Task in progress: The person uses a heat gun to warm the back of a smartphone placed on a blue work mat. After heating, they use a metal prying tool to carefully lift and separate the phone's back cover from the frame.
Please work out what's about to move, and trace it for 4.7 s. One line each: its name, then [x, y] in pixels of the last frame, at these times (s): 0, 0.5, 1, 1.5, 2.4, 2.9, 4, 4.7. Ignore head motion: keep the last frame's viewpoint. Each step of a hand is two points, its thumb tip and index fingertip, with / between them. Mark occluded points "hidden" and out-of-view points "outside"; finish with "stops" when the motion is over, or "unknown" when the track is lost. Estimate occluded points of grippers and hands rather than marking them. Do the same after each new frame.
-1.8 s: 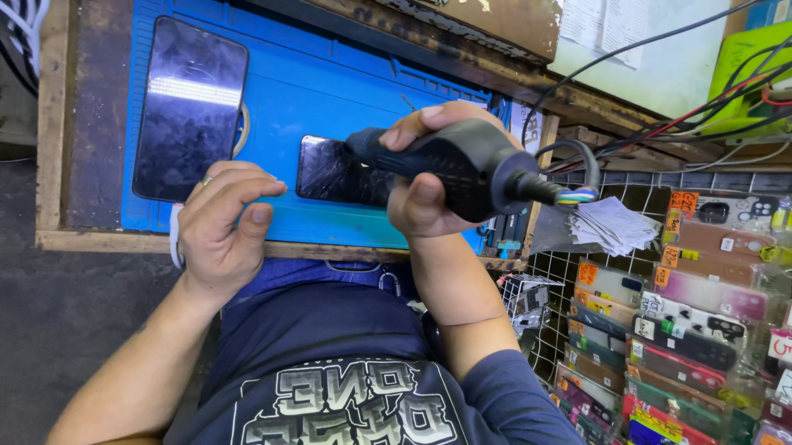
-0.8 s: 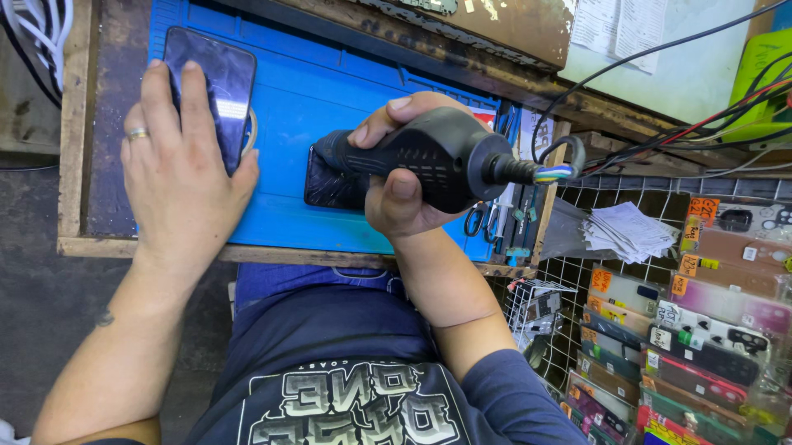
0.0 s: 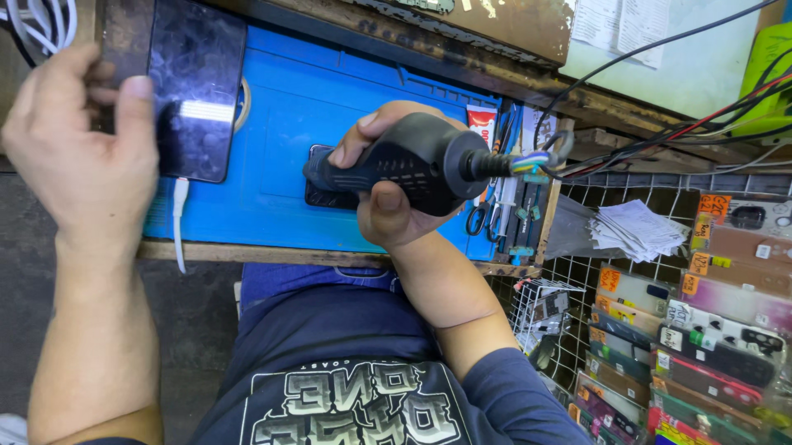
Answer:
black heat gun: [413, 163] [398, 173] [378, 187] [392, 198] [479, 222] [487, 228] [380, 187] [387, 115]
left hand: [133, 109]/[101, 69] [104, 127]/[99, 111] [104, 125]/[98, 114] [108, 124]/[100, 115] [115, 116]/[111, 108] [117, 118]/[115, 111] [118, 138]/[110, 119] [117, 140]/[110, 122]
right hand: [380, 187]/[389, 119] [349, 195]/[374, 133] [334, 213]/[380, 142] [347, 228]/[405, 164] [446, 240]/[476, 191] [454, 246]/[487, 194] [335, 217]/[356, 150] [346, 142]/[378, 78]

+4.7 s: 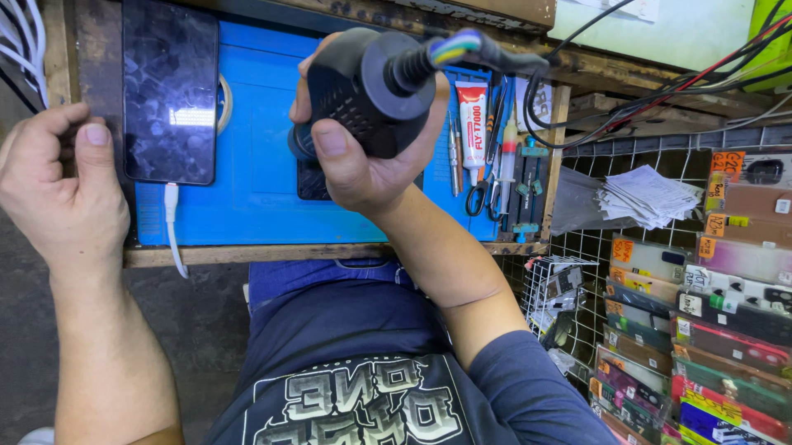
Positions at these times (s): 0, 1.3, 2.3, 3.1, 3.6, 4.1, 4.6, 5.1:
black heat gun: [363, 94] [436, 101] [502, 120] [396, 117] [382, 121] [373, 124] [364, 138] [401, 170]
left hand: [96, 150]/[88, 132] [94, 148]/[85, 132] [93, 132]/[88, 119] [94, 136]/[88, 123] [94, 151]/[88, 134] [94, 152]/[87, 134] [95, 149]/[87, 132] [93, 145]/[86, 131]
right hand: [320, 127]/[349, 54] [399, 127]/[465, 59] [473, 139]/[534, 84] [363, 142]/[384, 79] [332, 148]/[350, 84] [334, 157]/[347, 88] [335, 182]/[339, 110] [362, 209]/[382, 132]

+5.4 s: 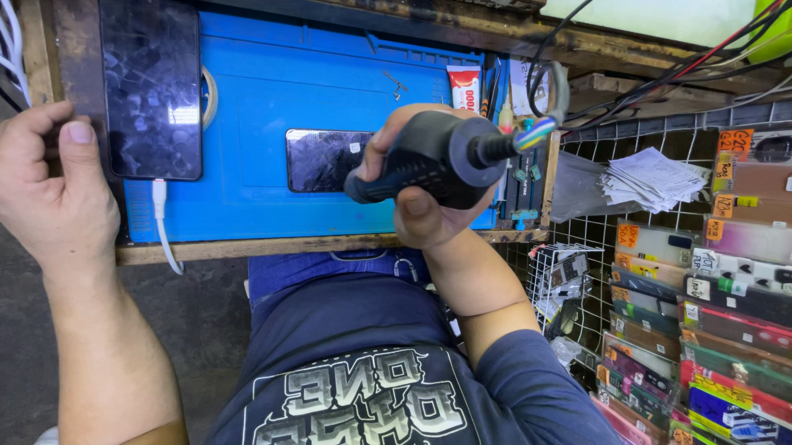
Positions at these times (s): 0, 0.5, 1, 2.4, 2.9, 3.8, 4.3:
black heat gun: [433, 158] [500, 165] [525, 160] [435, 97] [368, 89] [325, 112] [324, 112]
left hand: [82, 146]/[74, 128] [81, 144]/[73, 127] [81, 131]/[75, 123] [81, 129]/[75, 119] [80, 143]/[72, 128] [77, 136]/[71, 123] [75, 132]/[70, 119]
right hand: [406, 197]/[415, 120] [483, 193]/[509, 127] [517, 186]/[529, 128] [401, 124]/[426, 56] [322, 118]/[339, 44] [282, 160]/[324, 56] [282, 160]/[328, 56]

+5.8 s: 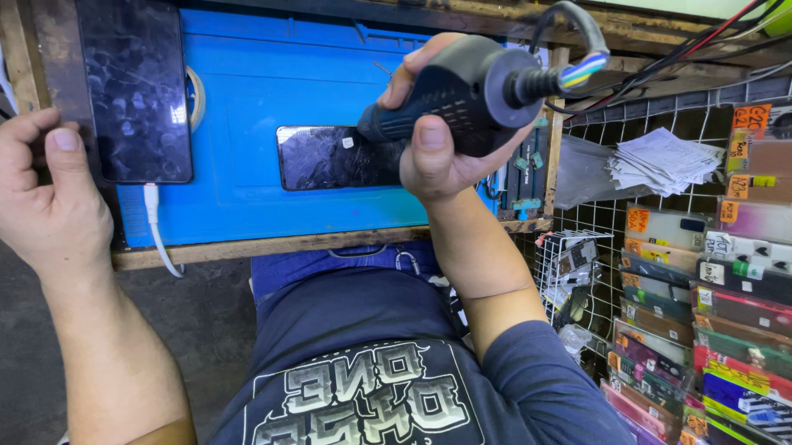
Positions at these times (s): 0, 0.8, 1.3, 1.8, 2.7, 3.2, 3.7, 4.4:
black heat gun: [468, 96] [533, 124] [508, 187] [424, 187] [343, 122] [345, 120] [358, 84] [359, 74]
right hand: [427, 124]/[461, 48] [502, 146]/[531, 81] [479, 215]/[501, 149] [389, 229]/[433, 146] [298, 161]/[307, 83] [294, 162]/[310, 67] [306, 129]/[347, 35] [310, 113]/[349, 33]

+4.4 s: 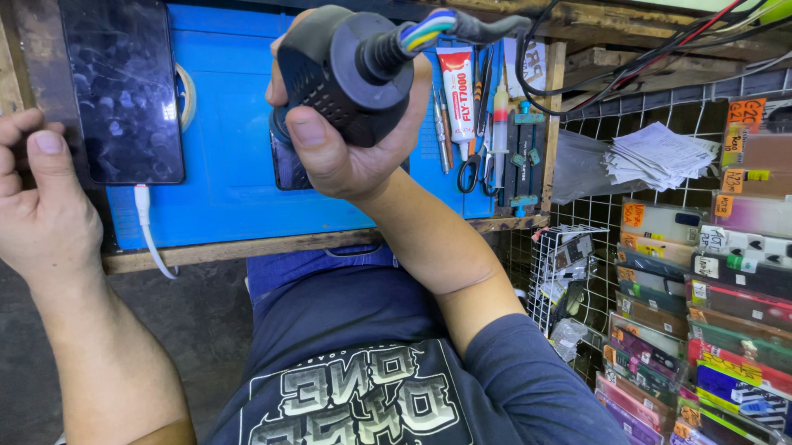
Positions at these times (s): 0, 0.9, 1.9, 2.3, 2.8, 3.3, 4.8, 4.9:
black heat gun: [340, 77] [482, 89] [404, 77] [357, 74] [342, 145] [351, 191] [512, 179] [517, 170]
right hand: [290, 116]/[329, 34] [443, 115]/[493, 46] [364, 113]/[404, 35] [310, 108]/[334, 29] [300, 188]/[310, 100] [312, 240]/[357, 144] [482, 207]/[524, 137] [491, 197]/[539, 125]

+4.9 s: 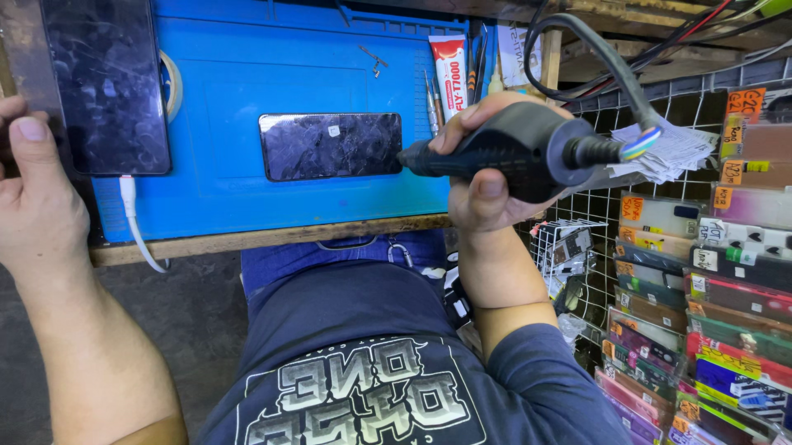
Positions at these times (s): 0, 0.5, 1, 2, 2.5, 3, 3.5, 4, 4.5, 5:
black heat gun: [514, 150] [526, 86] [482, 70] [360, 43] [317, 141] [322, 48] [367, 39] [444, 52] [513, 66] [540, 94]
right hand: [486, 178]/[536, 103] [505, 109]/[580, 45] [455, 95]/[521, 22] [320, 77]/[320, 3] [282, 199]/[327, 84] [263, 96]/[282, 11] [313, 81]/outside [401, 84]/outside [486, 91]/[544, 20] [512, 120]/[564, 48]

